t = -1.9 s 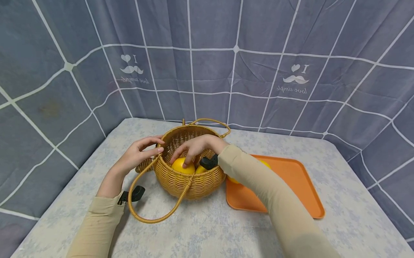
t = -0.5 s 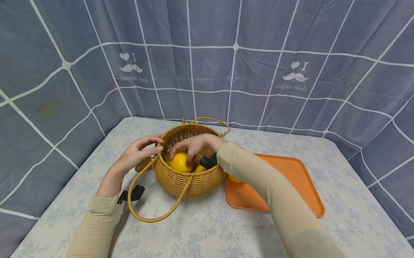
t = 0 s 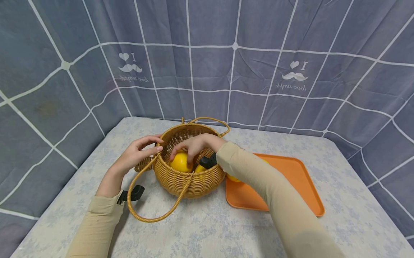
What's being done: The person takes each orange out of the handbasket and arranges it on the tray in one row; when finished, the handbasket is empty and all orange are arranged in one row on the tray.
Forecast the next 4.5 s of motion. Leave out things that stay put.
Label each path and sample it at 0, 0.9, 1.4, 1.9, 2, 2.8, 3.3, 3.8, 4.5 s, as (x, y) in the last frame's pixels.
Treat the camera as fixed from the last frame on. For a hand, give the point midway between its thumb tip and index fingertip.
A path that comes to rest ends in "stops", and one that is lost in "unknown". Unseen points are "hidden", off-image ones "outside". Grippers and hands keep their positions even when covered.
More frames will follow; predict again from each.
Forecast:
yellow-orange orange: (181, 163) (181, 160) (182, 158) (186, 140) (188, 137) (239, 132) (269, 144) (284, 160) (286, 167)
right hand: (177, 164) (179, 161) (180, 160) (184, 142) (186, 138) (243, 135) (274, 149) (288, 164) (289, 171)

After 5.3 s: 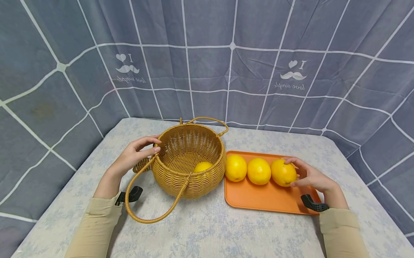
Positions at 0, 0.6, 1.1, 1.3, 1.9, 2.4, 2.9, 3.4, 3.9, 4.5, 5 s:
right hand: (286, 175) (285, 175) (283, 172) (284, 171) (284, 171) (288, 166) (291, 150) (257, 127) (208, 122) (181, 142) (180, 152)

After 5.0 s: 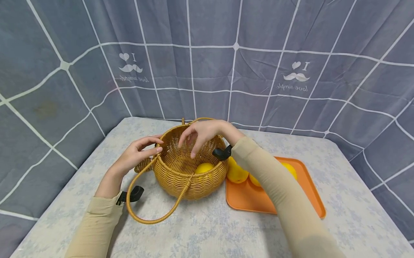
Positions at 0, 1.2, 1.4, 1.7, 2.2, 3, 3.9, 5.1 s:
yellow-orange orange: (204, 169) (204, 169) (203, 170) (203, 169) (196, 171) (185, 171) stops
right hand: (182, 153) (188, 166) (189, 166) (189, 166) (186, 167) (183, 169) stops

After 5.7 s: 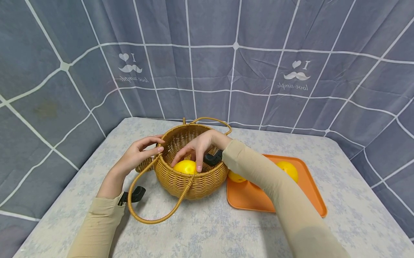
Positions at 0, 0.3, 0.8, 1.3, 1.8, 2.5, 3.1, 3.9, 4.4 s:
yellow-orange orange: (185, 169) (185, 168) (183, 167) (186, 149) (221, 138) (283, 146) (310, 163) (313, 172) hidden
right hand: (181, 168) (180, 168) (179, 166) (183, 146) (219, 135) (284, 145) (311, 162) (315, 173) unknown

